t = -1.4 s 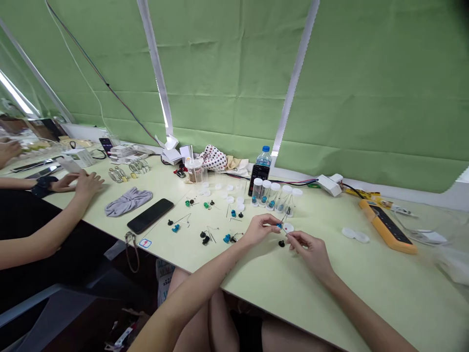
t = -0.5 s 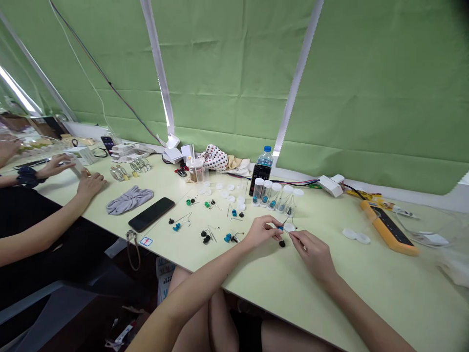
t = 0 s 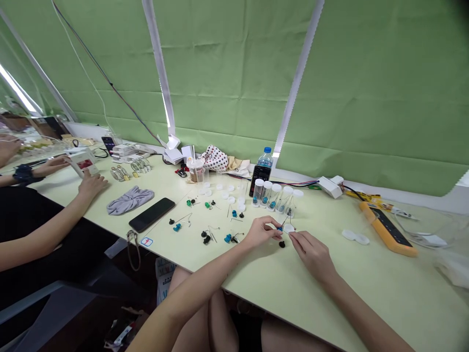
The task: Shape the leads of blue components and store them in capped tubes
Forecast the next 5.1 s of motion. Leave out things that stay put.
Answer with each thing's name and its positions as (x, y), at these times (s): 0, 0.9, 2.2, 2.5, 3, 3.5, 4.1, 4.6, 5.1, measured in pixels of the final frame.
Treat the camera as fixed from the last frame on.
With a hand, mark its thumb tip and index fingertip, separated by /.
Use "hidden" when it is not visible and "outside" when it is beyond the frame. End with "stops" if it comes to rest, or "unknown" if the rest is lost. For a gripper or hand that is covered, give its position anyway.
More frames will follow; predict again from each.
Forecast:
left hand: (285, 234)/(281, 230) (285, 234)/(281, 231) (280, 234)/(281, 235) (276, 229)/(278, 232) (278, 230)/(277, 232) (279, 232)/(279, 234) stops

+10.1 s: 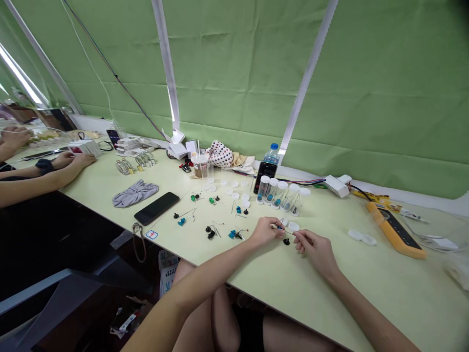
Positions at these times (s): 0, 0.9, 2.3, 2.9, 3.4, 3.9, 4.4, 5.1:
right hand: (298, 235)/(295, 241) (299, 233)/(299, 245) (296, 239)/(291, 240) (295, 241)/(287, 231) (301, 244)/(288, 234) (298, 242)/(287, 236) (297, 236)/(290, 235) (295, 236)/(289, 235)

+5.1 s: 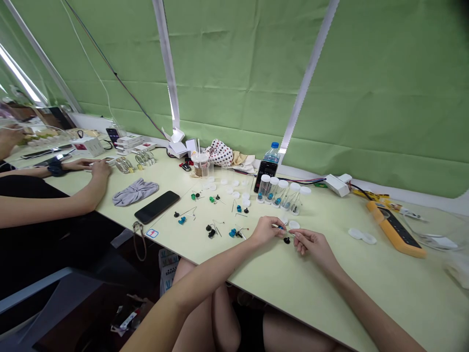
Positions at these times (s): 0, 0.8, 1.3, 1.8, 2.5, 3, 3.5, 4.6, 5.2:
thin metal pin: (290, 233) (291, 228) (291, 229) (291, 228) (291, 230) (291, 231) (291, 232) (293, 231) (299, 227)
right hand: (296, 234)/(290, 234) (295, 234)/(292, 229) (297, 234)/(293, 230) (296, 237)/(289, 228) (298, 237)/(290, 233) (297, 236)/(292, 238) (296, 233)/(295, 242) (300, 231)/(296, 235) (305, 229)/(303, 229)

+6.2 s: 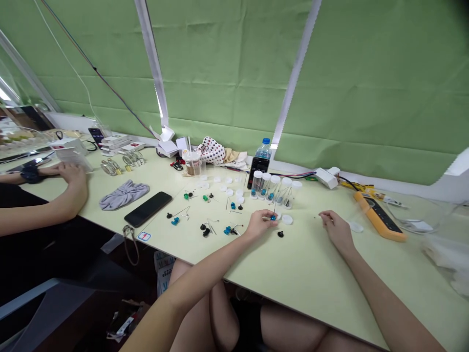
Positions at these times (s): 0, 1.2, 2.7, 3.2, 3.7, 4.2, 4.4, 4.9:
left hand: (279, 224)/(278, 218) (288, 230)/(283, 218) (290, 231)/(286, 231) (289, 229)/(285, 230) (287, 227)/(285, 228) (286, 226)/(289, 225) (284, 224)/(291, 223) (273, 215)/(270, 208)
right hand: (324, 216)/(323, 217) (293, 221)/(292, 227) (295, 226)/(292, 229) (294, 228)/(289, 229) (291, 229)/(287, 230) (291, 228)/(288, 228) (290, 226)/(287, 226) (295, 223)/(292, 222)

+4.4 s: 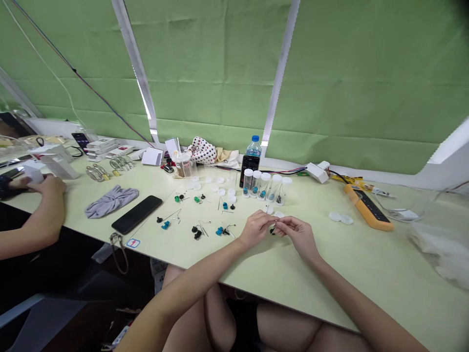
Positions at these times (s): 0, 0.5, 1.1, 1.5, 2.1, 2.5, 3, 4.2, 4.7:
blue component with wire leads: hidden (264, 220) (265, 216) (269, 212) (273, 216) (275, 218) (275, 217) stops
left hand: (274, 223)/(280, 221) (264, 214)/(261, 206) (268, 221)/(269, 218) (270, 213)/(274, 209) (273, 215)/(278, 213) (275, 218)/(278, 216) (277, 220)/(276, 218) (277, 223)/(278, 224) (275, 219)/(276, 221)

